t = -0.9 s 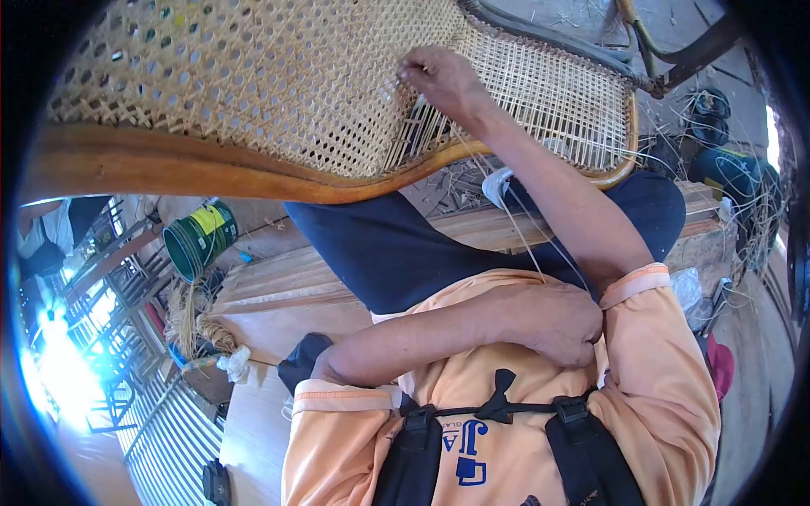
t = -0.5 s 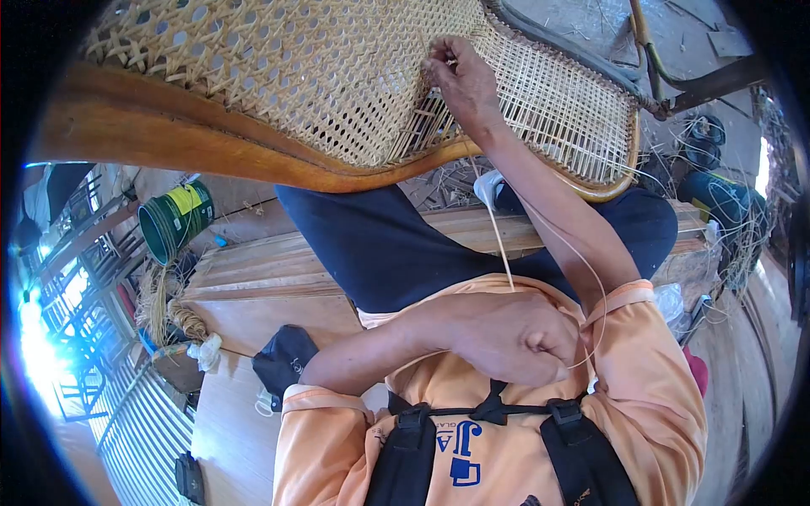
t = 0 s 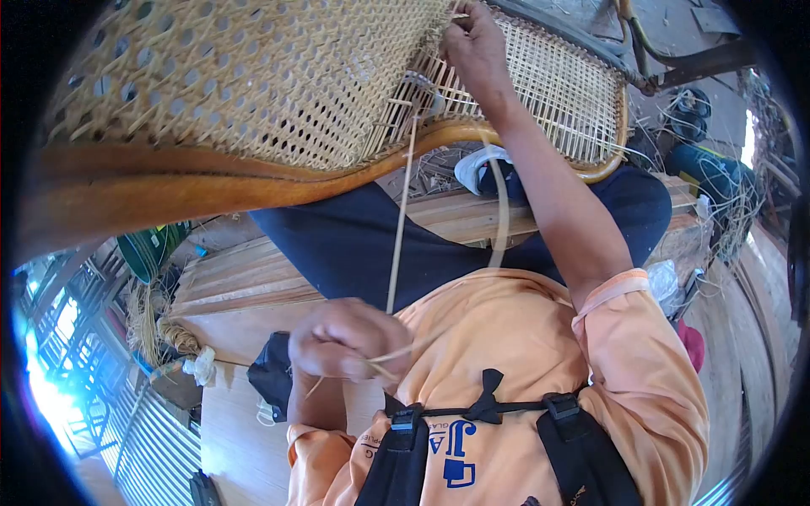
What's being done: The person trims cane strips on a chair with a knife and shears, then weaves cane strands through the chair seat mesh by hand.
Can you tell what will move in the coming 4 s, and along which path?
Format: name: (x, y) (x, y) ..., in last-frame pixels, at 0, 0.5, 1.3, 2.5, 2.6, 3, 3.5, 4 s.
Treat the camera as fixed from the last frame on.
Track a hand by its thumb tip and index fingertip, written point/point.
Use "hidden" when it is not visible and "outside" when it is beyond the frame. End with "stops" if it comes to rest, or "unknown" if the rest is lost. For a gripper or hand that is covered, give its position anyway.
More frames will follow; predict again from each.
long thin cane strand: (402, 215) (384, 190) (406, 104) (407, 146) (412, 146) (420, 128) (392, 130) (391, 131)
left hand: (356, 372)/(351, 382) (285, 361)/(294, 368) (215, 359)/(228, 367) (173, 295)/(182, 316) (167, 292)/(176, 314) (166, 326)/(147, 317) (555, 132)/(554, 125) (555, 130)/(565, 125)
right hand: (437, 27)/(434, 25) outside (633, 145)/(635, 146) (653, 144)/(652, 143) (657, 145)/(654, 146) (659, 149)/(658, 151) (655, 157)/(653, 147) (605, 158)/(589, 138)

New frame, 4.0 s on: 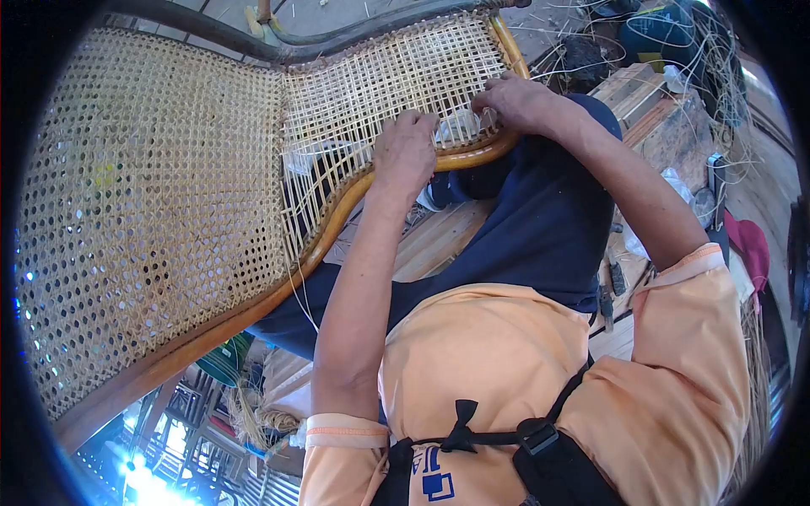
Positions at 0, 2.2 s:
long thin cane strand: (286, 240) (302, 178)
left hand: (423, 134)/(434, 119) (393, 131)/(384, 134)
right hand: (505, 115)/(477, 106) (466, 81)/(468, 76)

